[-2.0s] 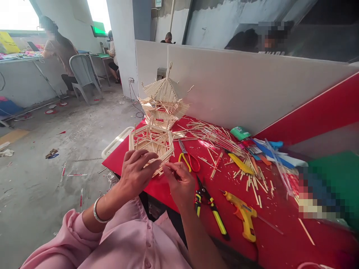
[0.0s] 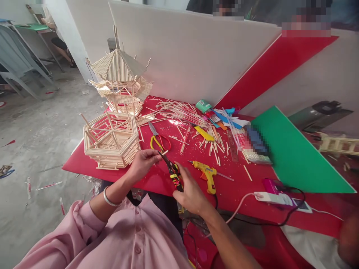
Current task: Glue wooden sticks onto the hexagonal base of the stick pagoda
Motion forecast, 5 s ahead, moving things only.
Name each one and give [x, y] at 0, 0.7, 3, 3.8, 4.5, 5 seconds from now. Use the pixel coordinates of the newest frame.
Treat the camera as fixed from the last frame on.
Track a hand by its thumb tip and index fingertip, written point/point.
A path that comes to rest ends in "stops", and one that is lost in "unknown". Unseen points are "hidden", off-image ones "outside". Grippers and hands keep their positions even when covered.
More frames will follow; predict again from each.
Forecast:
wooden stick: [160, 155] [160, 160] [63, 161] [72, 152] stops
black and yellow cutting pliers: [174, 175] [176, 176] [163, 177] stops
yellow hot glue gun: [206, 173] [206, 173] hidden [128, 148] stops
left hand: [165, 156]/[162, 160] [165, 162]/[163, 170] [64, 165]/[54, 162] [71, 165]/[63, 160] [73, 162]/[66, 158] [73, 166]/[67, 159]

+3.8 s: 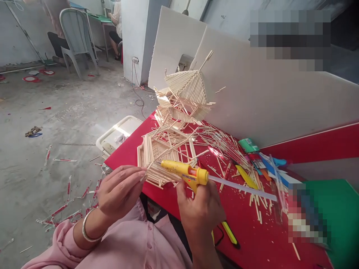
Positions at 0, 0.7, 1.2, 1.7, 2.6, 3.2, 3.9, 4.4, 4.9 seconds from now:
wooden stick: [149, 167] [148, 166] [150, 167] [167, 176] [181, 179] [184, 178] [186, 180] [187, 183] [188, 186]
yellow hot glue gun: [188, 174] [186, 172] [187, 173] [202, 182] [210, 187] [208, 184] [207, 184] [222, 192] [248, 217]
left hand: [141, 178]/[146, 176] [142, 175]/[147, 173] [143, 179]/[150, 176] [155, 183]/[166, 182] [169, 185]/[177, 184] [171, 185]/[180, 183] [172, 187]/[184, 186] [172, 188]/[185, 186] [175, 188]/[185, 187]
right hand: [185, 179]/[195, 175] [185, 178]/[191, 173] [183, 176]/[194, 173] [195, 184]/[210, 180] [209, 192]/[220, 188] [204, 189]/[214, 190] [211, 192]/[215, 190] [219, 207]/[219, 200] [251, 220]/[249, 217]

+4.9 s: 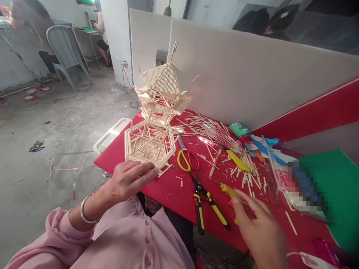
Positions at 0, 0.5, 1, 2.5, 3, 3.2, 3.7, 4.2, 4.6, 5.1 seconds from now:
wooden stick: [153, 170] [153, 172] [133, 165] [139, 165] stops
left hand: [147, 174]/[156, 172] [146, 190]/[146, 194] [137, 187]/[138, 193] [145, 168]/[150, 166] [145, 166]/[149, 168] [145, 166]/[150, 168] [144, 163]/[147, 173] [144, 163]/[142, 175] [144, 163]/[142, 176] [141, 163]/[140, 169]
right hand: [230, 198]/[231, 196] [158, 164]/[167, 172] [141, 160]/[155, 163] [143, 161]/[150, 158] [143, 161]/[150, 158] [143, 161]/[152, 158] [143, 160]/[151, 159] [142, 160]/[151, 157] [145, 158]/[148, 158] [149, 158]/[151, 159]

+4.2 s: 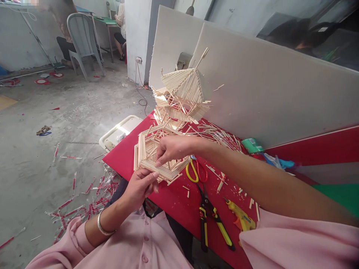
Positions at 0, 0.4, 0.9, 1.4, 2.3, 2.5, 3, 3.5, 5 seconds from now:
left hand: [160, 171]/[155, 183] [160, 172]/[155, 184] [158, 171]/[153, 176] [157, 170]/[152, 177] [157, 170]/[152, 178] [153, 174]/[153, 175] [141, 188]/[140, 182] [141, 185]/[134, 183] [180, 199]/[180, 200]
right hand: [157, 167]/[166, 165] [160, 165]/[163, 165] [164, 166]/[165, 167] [163, 166]/[165, 167] [163, 163]/[166, 163] [170, 147]/[173, 150] [203, 183]/[202, 168] [182, 173]/[180, 156] [226, 211]/[218, 203]

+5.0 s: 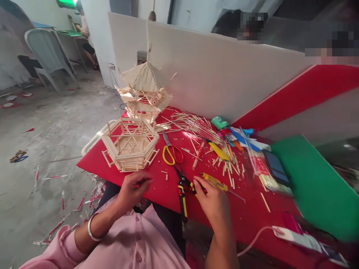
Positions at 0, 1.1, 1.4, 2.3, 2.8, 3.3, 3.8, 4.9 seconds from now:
wooden stick: hidden [162, 177] [144, 172] [133, 155] [136, 157] [152, 172] [137, 157] [134, 152]
left hand: [152, 180]/[154, 182] [156, 178]/[159, 173] [130, 171]/[137, 171] [115, 153]/[120, 153] [118, 158]/[122, 157] [124, 179]/[127, 185] [121, 170]/[123, 167] [113, 154]/[122, 154]
right hand: [197, 182]/[193, 178] [174, 177]/[164, 177] [157, 171]/[150, 169] [148, 152]/[149, 153] [150, 155]/[150, 156] [174, 168]/[174, 170] [158, 155]/[160, 156] [150, 150]/[152, 152]

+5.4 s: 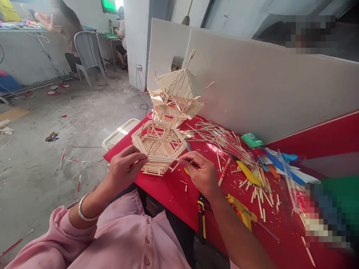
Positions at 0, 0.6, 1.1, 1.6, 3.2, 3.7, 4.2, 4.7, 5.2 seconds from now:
wooden stick: [162, 159] [178, 189] [183, 190] [179, 185] [161, 204] [161, 181] [159, 159] stops
scissors with yellow and red handles: [190, 151] [190, 151] [192, 159] [225, 188] [220, 186] [200, 156] stops
left hand: [145, 160]/[149, 161] [185, 193]/[186, 191] [188, 194]/[186, 189] [180, 188]/[180, 185] [164, 206]/[160, 205] [149, 177]/[147, 178] [139, 159]/[138, 151] [144, 152]/[150, 144] [146, 153]/[152, 146]
right hand: [182, 160]/[181, 161] [198, 211]/[211, 200] [191, 166]/[196, 156] [208, 182]/[212, 166] [208, 182]/[215, 175] [191, 179]/[188, 169] [184, 162]/[182, 161] [178, 158]/[176, 158] [175, 158]/[175, 157]

